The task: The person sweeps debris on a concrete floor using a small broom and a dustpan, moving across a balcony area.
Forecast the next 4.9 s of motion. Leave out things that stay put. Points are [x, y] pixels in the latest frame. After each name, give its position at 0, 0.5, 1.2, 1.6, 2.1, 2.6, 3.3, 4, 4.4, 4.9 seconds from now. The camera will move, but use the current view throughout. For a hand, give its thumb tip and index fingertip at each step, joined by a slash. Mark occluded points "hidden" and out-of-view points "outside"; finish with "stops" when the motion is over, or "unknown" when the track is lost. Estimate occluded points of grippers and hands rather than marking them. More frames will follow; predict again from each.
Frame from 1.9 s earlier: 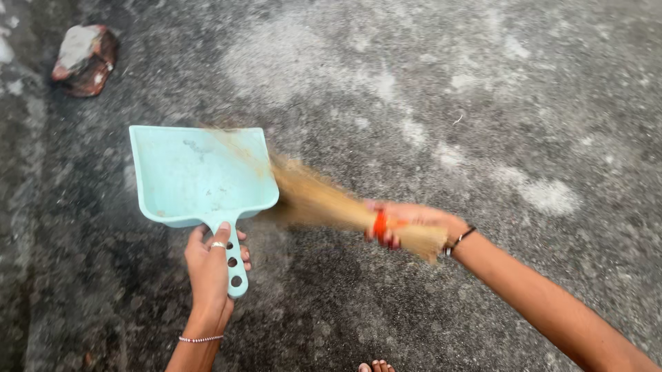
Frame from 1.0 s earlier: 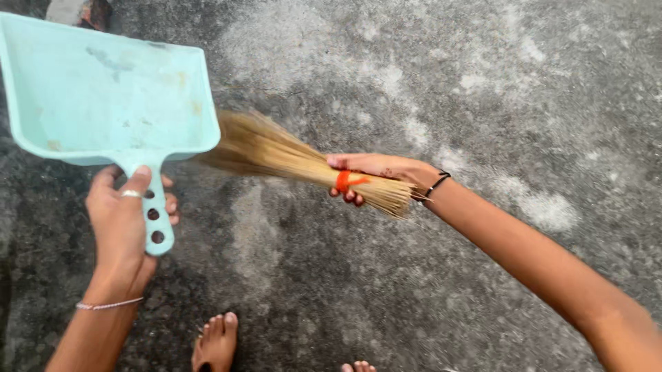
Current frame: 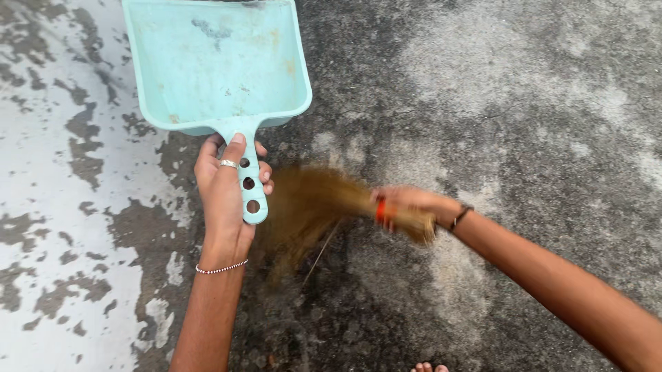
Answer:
light blue plastic dustpan: [221, 72] [172, 77] [319, 65] [455, 34] [519, 34] [591, 42] outside outside outside outside
straw hand broom with red band: [336, 202] [317, 179] [514, 71] [496, 111] [562, 162] outside outside [620, 74] [478, 74] [364, 133]
left hand: [238, 134]/[242, 133] [204, 147]/[210, 142] [336, 116]/[328, 113] [457, 82]/[444, 79] [518, 79]/[502, 75] [580, 98]/[558, 91] outside outside outside outside
right hand: [375, 202]/[367, 205] [346, 176]/[345, 189] [500, 84]/[496, 85] [534, 110]/[523, 117] [616, 169]/[598, 159] outside outside [626, 118]/[627, 100] [505, 96]/[496, 92] [387, 124]/[371, 125]

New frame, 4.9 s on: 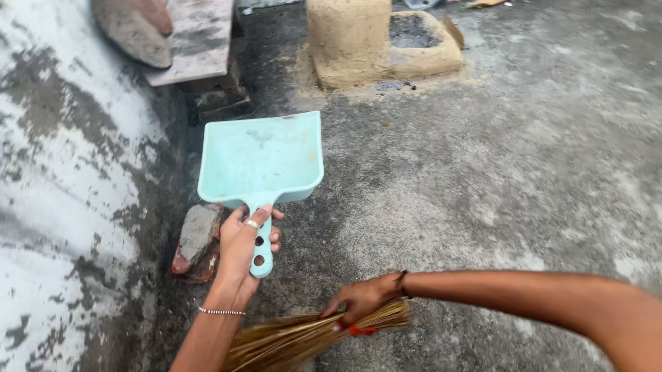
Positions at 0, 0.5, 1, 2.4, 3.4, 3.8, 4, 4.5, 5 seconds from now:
light blue plastic dustpan: [261, 165] [236, 168] [338, 123] [266, 146] [282, 206] stops
straw hand broom with red band: [316, 333] [487, 163] [401, 252] [454, 160] [371, 139] [286, 194] [270, 205] [259, 217] [265, 201]
red brick with gray mortar: [199, 243] [199, 243] [199, 243] [199, 243] [199, 243] [198, 239] [189, 249] outside outside
left hand: [268, 207]/[270, 207] [254, 203]/[254, 204] [352, 155]/[349, 156] [267, 173]/[268, 175] [248, 230]/[211, 211] [238, 248]/[201, 225] [235, 251]/[189, 239] outside [294, 264]/[262, 238]
right hand: [338, 323]/[322, 316] [479, 169]/[474, 171] [432, 251]/[410, 242] [454, 178]/[450, 177] [385, 160]/[389, 147] [311, 210]/[308, 196] [298, 222]/[292, 203] [290, 226]/[280, 210] [296, 213]/[286, 196]

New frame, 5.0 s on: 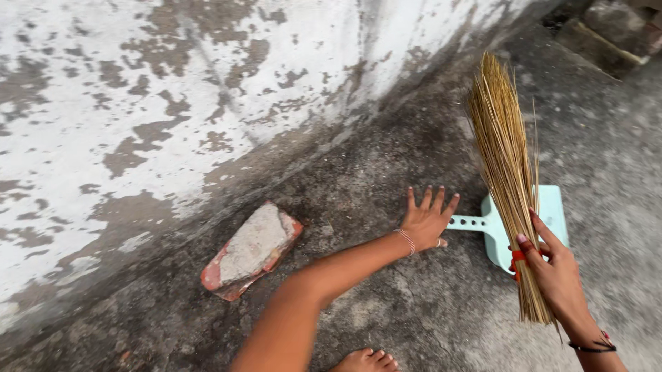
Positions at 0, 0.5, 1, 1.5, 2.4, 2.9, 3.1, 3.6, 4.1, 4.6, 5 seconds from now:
light blue plastic dustpan: [533, 227] [467, 226] [483, 158] [561, 40] [614, 48] [612, 7] outside [624, 21] outside outside outside
straw hand broom with red band: [512, 188] [585, 207] [629, 215] [416, 217] [444, 196] [484, 142] [551, 143] [541, 102] [641, 206] [615, 263] outside
left hand: [442, 244]/[455, 196] [380, 201]/[384, 192] [404, 181]/[409, 150] [415, 104]/[420, 63] [456, 115]/[464, 79] [471, 94]/[468, 67] [464, 96]/[473, 59] [462, 109]/[463, 72] [577, 145]/[579, 114] [637, 206]/[641, 172] [633, 192]/[637, 155]
right hand: [519, 236]/[533, 209] [584, 252]/[603, 229] [625, 248]/[622, 241] [445, 240]/[438, 239] [466, 224]/[458, 223] [486, 164]/[481, 158] [538, 161]/[537, 155] [544, 123]/[539, 121] [661, 250]/[651, 241] [636, 288]/[618, 279] outside

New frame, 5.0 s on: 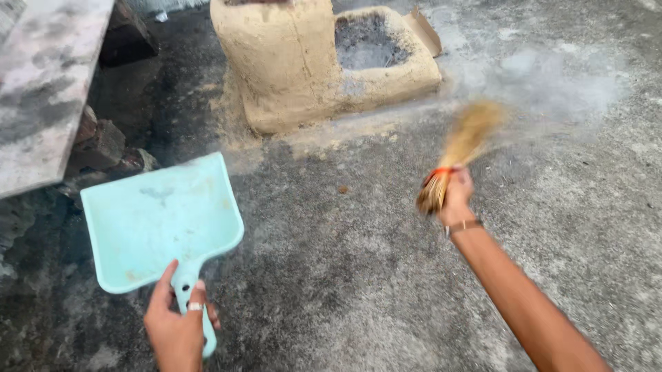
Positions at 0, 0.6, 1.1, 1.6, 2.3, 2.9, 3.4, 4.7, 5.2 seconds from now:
light blue plastic dustpan: [163, 227] [183, 212] [251, 196] [332, 200] [455, 216] [481, 216] [468, 196] [488, 184] [535, 211]
straw hand broom with red band: [458, 155] [517, 166] [510, 242] [483, 365] [515, 184] [463, 192] [221, 278] [210, 191] [293, 172]
left hand: [202, 285]/[176, 262] [218, 274]/[192, 248] [273, 275]/[251, 236] [345, 277]/[323, 238] [482, 260]/[476, 270] [470, 284]/[461, 272] [274, 285]/[275, 283] [246, 210]/[238, 204] [317, 200]/[310, 198]
right hand: [455, 169]/[441, 169] [511, 172]/[497, 176] [554, 272]/[546, 273] outside [510, 259]/[489, 244] [459, 250]/[449, 251] [473, 247]/[491, 221] [485, 230]/[507, 209] [544, 270]/[575, 231]

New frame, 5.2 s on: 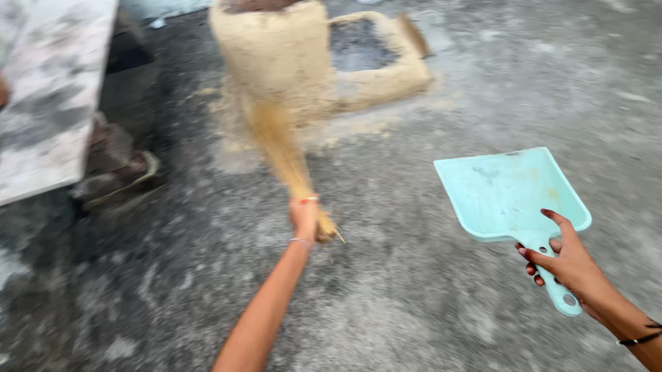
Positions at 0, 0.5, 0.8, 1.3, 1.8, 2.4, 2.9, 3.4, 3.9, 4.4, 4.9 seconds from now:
light blue plastic dustpan: [512, 198] [549, 214] [567, 204] [555, 213] [546, 209] [550, 205] [560, 206] [586, 211] [593, 208] [603, 220] [642, 213]
straw hand broom with red band: [292, 170] [388, 155] [356, 154] [349, 139] [418, 148] [379, 138] [454, 132] [450, 132] [439, 140] [470, 128] [399, 197]
left hand: [316, 196]/[308, 195] [403, 169]/[400, 172] [400, 152]/[392, 163] [393, 143]/[383, 150] [416, 190]/[409, 184] [399, 161]/[386, 161] [452, 191]/[439, 172] [451, 162]/[446, 160] [440, 157]/[439, 162] [473, 138]/[472, 149] [447, 199]/[449, 201]
right hand: [521, 250]/[548, 215] [544, 257]/[566, 235] [555, 248]/[575, 229] [547, 253]/[551, 240] [542, 253]/[543, 240] [545, 246]/[545, 234] [554, 249]/[555, 236] [578, 252]/[579, 240] [583, 248]/[584, 237] [593, 258]/[594, 247] [621, 246]/[625, 235]

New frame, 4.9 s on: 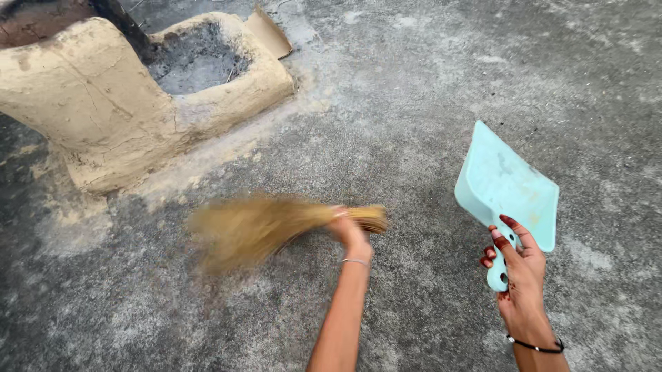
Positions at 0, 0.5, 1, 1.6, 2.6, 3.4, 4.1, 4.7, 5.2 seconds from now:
light blue plastic dustpan: [507, 191] [611, 237] outside outside outside hidden hidden hidden hidden
straw hand broom with red band: [288, 221] [285, 265] [520, 241] [473, 241] [531, 276] outside outside outside outside
left hand: [339, 209]/[343, 210] [358, 257]/[358, 257] [407, 285]/[403, 259] [409, 271]/[387, 265] [487, 283]/[469, 269] outside outside/[656, 242] outside outside
right hand: [495, 232]/[499, 217] [592, 266]/[598, 253] outside outside outside unknown

